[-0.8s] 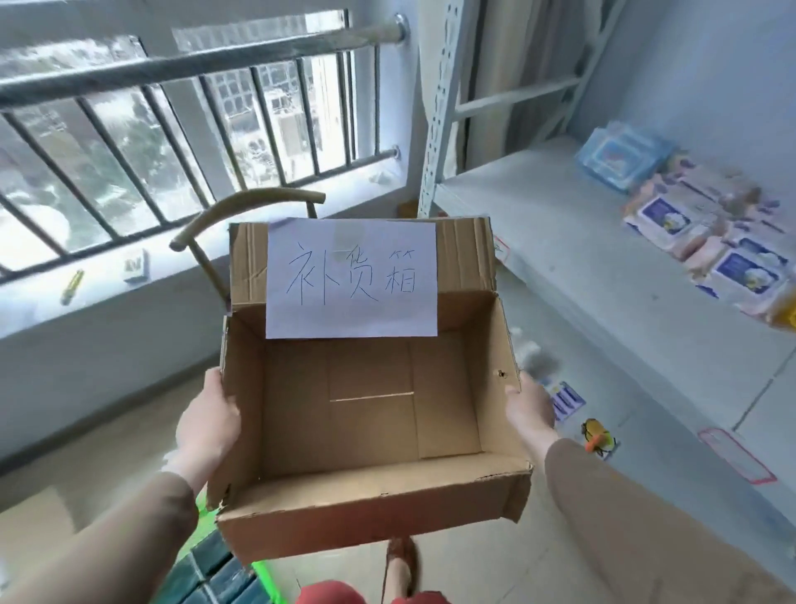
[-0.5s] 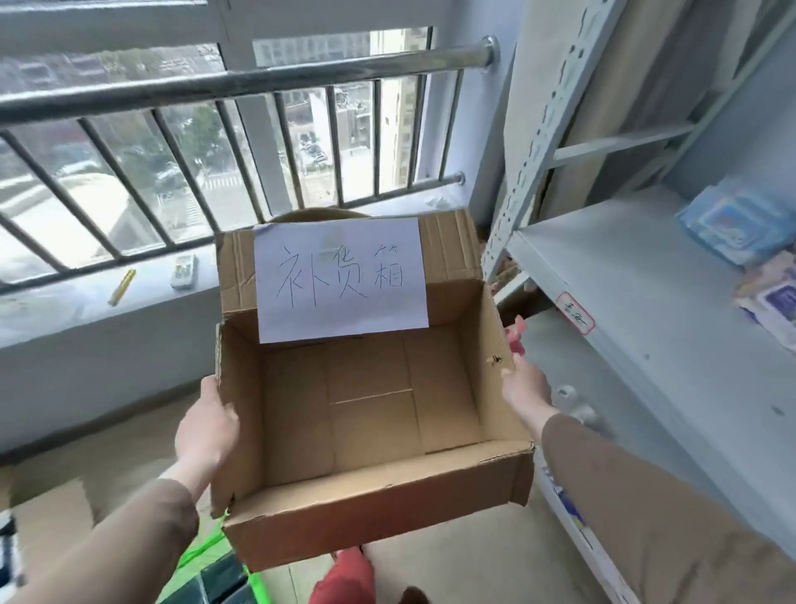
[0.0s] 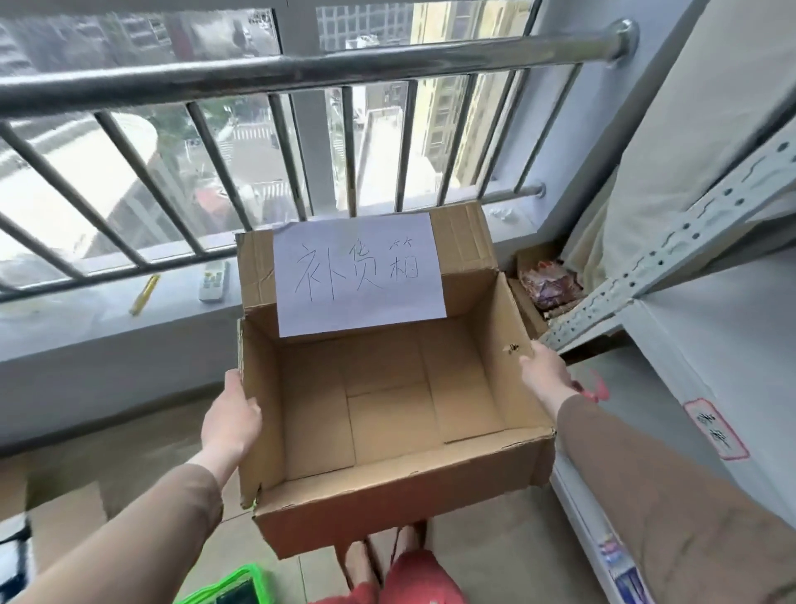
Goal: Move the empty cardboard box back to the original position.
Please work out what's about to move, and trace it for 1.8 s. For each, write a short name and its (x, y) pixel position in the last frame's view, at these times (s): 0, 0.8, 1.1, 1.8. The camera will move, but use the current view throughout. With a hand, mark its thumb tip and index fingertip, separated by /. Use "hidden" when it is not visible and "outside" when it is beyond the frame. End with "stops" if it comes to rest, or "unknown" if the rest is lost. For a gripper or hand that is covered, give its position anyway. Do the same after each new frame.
open cardboard box with paper label: (392, 386) (384, 358) (384, 361) (377, 365)
left hand: (249, 401)/(243, 380) (275, 372)/(265, 354) (281, 367)/(260, 344) (281, 321)/(267, 282)
right hand: (527, 356)/(530, 342) (487, 321)/(486, 318) (476, 324)/(487, 307) (439, 339)/(446, 318)

